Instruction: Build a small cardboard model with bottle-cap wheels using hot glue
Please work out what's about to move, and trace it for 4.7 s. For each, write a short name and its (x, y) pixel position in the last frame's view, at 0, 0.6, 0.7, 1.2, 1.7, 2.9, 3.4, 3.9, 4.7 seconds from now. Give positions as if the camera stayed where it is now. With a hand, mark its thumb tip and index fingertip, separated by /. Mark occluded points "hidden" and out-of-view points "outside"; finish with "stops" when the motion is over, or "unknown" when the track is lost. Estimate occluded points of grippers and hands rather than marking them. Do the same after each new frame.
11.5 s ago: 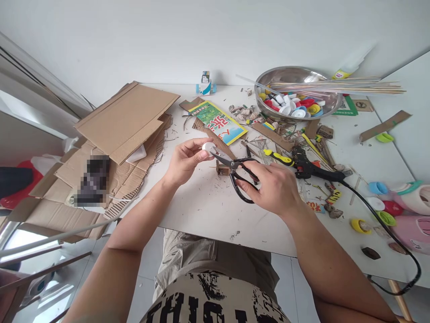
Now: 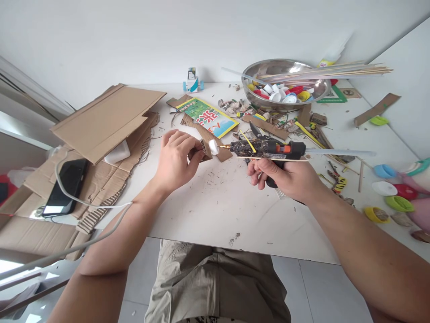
black hot glue gun: (269, 151) (274, 153) (275, 153) (278, 152) (280, 153) hidden (351, 158) (327, 162) (327, 162)
small cardboard model with axle: (201, 152) (200, 151) (200, 151) (199, 151) (200, 152) (189, 141) (205, 161) (212, 168) (212, 167)
white bottle cap: (214, 147) (213, 147) (213, 147) (213, 146) (214, 147) (199, 138) (215, 162) (221, 173) (221, 175)
left hand: (196, 149)/(198, 155) (197, 149)/(197, 156) (197, 149)/(197, 155) (197, 149)/(195, 156) (197, 149)/(195, 157) (185, 142)/(185, 146) (202, 159)/(204, 166) (211, 167)/(214, 170) (205, 164)/(207, 159)
right hand: (255, 161)/(251, 172) (257, 162)/(253, 173) (257, 162)/(253, 172) (259, 162)/(254, 173) (261, 161)/(254, 173) (294, 139)/(327, 136) unknown

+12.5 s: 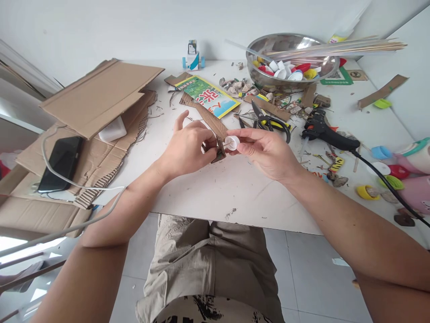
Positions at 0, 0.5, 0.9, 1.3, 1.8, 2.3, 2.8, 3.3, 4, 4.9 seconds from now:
black hot glue gun: (325, 132) (325, 132) (325, 132) (325, 132) (322, 127) (312, 124) (292, 115) (297, 114) stops
small cardboard model with axle: (215, 150) (216, 153) (215, 152) (213, 147) (205, 135) (201, 133) (199, 132) stops
white bottle cap: (231, 143) (229, 147) (231, 145) (227, 142) (220, 127) (217, 125) (215, 123) (214, 120) (215, 121) (214, 117)
left hand: (209, 149)/(210, 155) (212, 150)/(211, 157) (212, 150)/(210, 155) (208, 145)/(212, 149) (199, 135)/(203, 138) (197, 132)/(200, 135) (195, 130)/(199, 133) (196, 128)/(199, 131) stops
right hand: (231, 145)/(219, 138) (224, 154)/(224, 142) (226, 151)/(224, 141) (235, 142)/(235, 119) (334, 145)/(323, 133) unknown

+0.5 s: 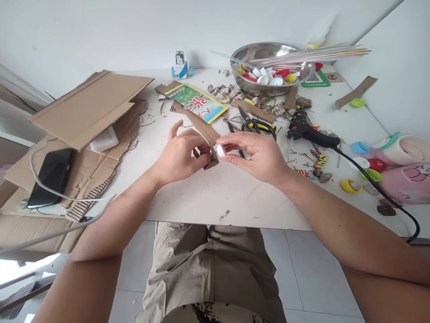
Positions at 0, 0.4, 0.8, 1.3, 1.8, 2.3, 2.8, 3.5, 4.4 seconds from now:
black hot glue gun: (308, 131) (308, 131) (308, 131) (304, 128) (293, 126) (268, 120) (271, 119) stops
small cardboard model with axle: (207, 157) (206, 157) (204, 152) (195, 141) (192, 139) (190, 138) stops
white bottle cap: (220, 151) (221, 148) (219, 146) (211, 132) (208, 130) (206, 128) (205, 125) (206, 126) (204, 123)
left hand: (204, 155)/(202, 162) (203, 154)/(201, 160) (199, 150)/(204, 153) (190, 140)/(195, 143) (188, 138)/(191, 141) (186, 136)/(190, 139) (186, 134)/(190, 136) stops
right hand: (214, 158)/(214, 147) (215, 155)/(213, 145) (224, 146)/(223, 124) (317, 143)/(306, 133) unknown

